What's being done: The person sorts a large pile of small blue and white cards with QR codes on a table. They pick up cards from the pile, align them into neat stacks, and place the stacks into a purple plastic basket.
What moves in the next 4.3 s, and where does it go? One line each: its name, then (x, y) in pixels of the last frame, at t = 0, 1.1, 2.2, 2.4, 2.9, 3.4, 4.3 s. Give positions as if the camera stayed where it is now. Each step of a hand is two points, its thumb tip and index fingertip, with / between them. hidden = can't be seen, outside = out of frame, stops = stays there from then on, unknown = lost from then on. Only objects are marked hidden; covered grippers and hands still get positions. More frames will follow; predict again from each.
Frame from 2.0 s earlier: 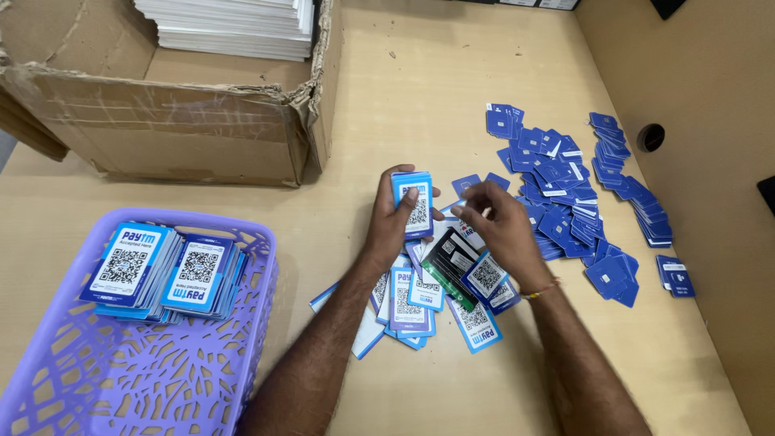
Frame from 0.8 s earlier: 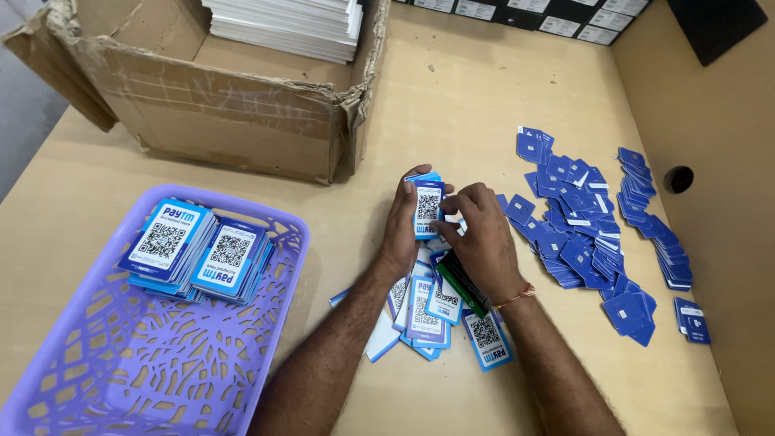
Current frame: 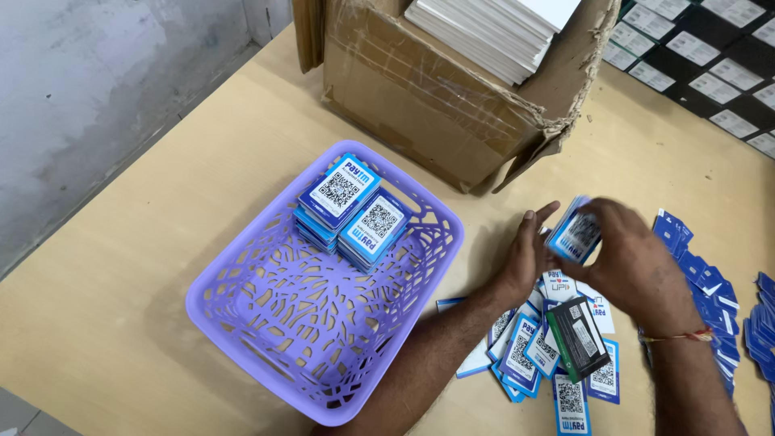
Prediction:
stack of blue and white QR cards: (574, 233) (394, 229) stops
black and green packet: (578, 338) (578, 338) (576, 316) (576, 320) (670, 304) (599, 330) (624, 247)
left hand: (531, 210)/(558, 206) (538, 237)/(545, 217) (562, 233)/(541, 193) (560, 234)/(546, 195) (555, 243)/(553, 206) (558, 245)/(556, 209) (556, 242)/(560, 207)
right hand: (553, 266)/(583, 205) (571, 265)/(588, 232) (583, 312)/(618, 283) (577, 337)/(609, 308) (667, 307)/(680, 299) (600, 331)/(609, 308) (574, 317)/(586, 290)

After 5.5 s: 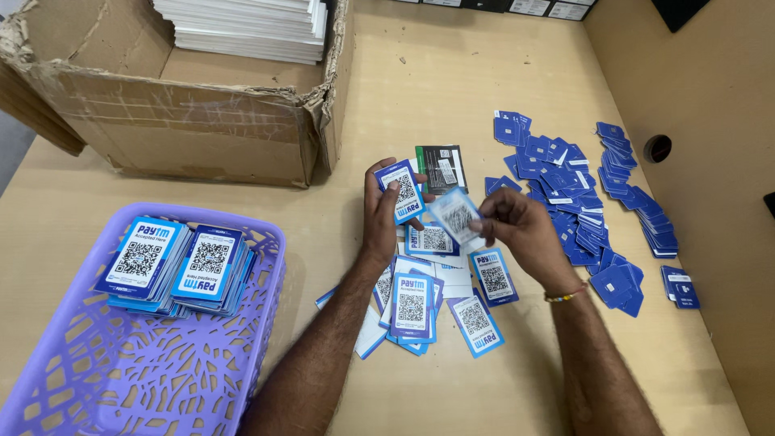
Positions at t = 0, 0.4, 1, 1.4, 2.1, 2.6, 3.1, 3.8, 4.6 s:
stack of blue and white QR cards: (401, 191) (399, 194) (398, 192) (414, 197) (418, 193) (404, 195) (405, 195) (411, 202) (407, 192)
blue and white QR card: (458, 219) (395, 195) (397, 191) hidden hidden hidden hidden hidden hidden
blue and white QR card: (432, 239) (432, 239) (447, 187) (414, 196) hidden hidden hidden hidden hidden
blue and white QR card: (494, 276) (494, 276) (494, 276) (494, 276) (494, 276) (494, 276) (494, 276) (465, 229) (434, 180)
left hand: (394, 186)/(396, 164) (395, 184)/(392, 164) (393, 183)/(389, 160) (406, 186)/(405, 161) (419, 190)/(412, 163) (399, 181)/(403, 162) (406, 183)/(403, 160) (407, 185)/(409, 165) (390, 179)/(400, 157)
right hand: (471, 228)/(479, 221) (430, 228)/(437, 209) (460, 201)/(462, 194) (430, 215)/(438, 200) (460, 200)/(464, 186) (454, 212)/(470, 199) (443, 222)/(459, 210) (434, 218)/(437, 199) (442, 203)/(437, 171)

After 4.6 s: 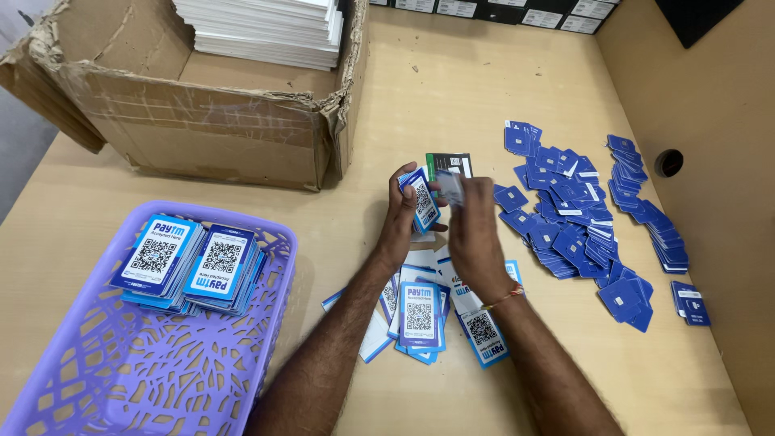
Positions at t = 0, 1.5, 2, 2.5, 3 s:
stack of blue and white QR cards: (419, 200) (405, 187) (207, 273) (214, 259) (214, 259)
left hand: (405, 186)/(415, 165) (355, 178)/(385, 163) (391, 181)/(397, 168) (352, 185)/(354, 173) (368, 192)/(365, 178)
right hand: (455, 212)/(452, 181) (381, 227)/(365, 160) (164, 323)/(146, 246) (308, 222)/(309, 207) (424, 241)/(408, 186)

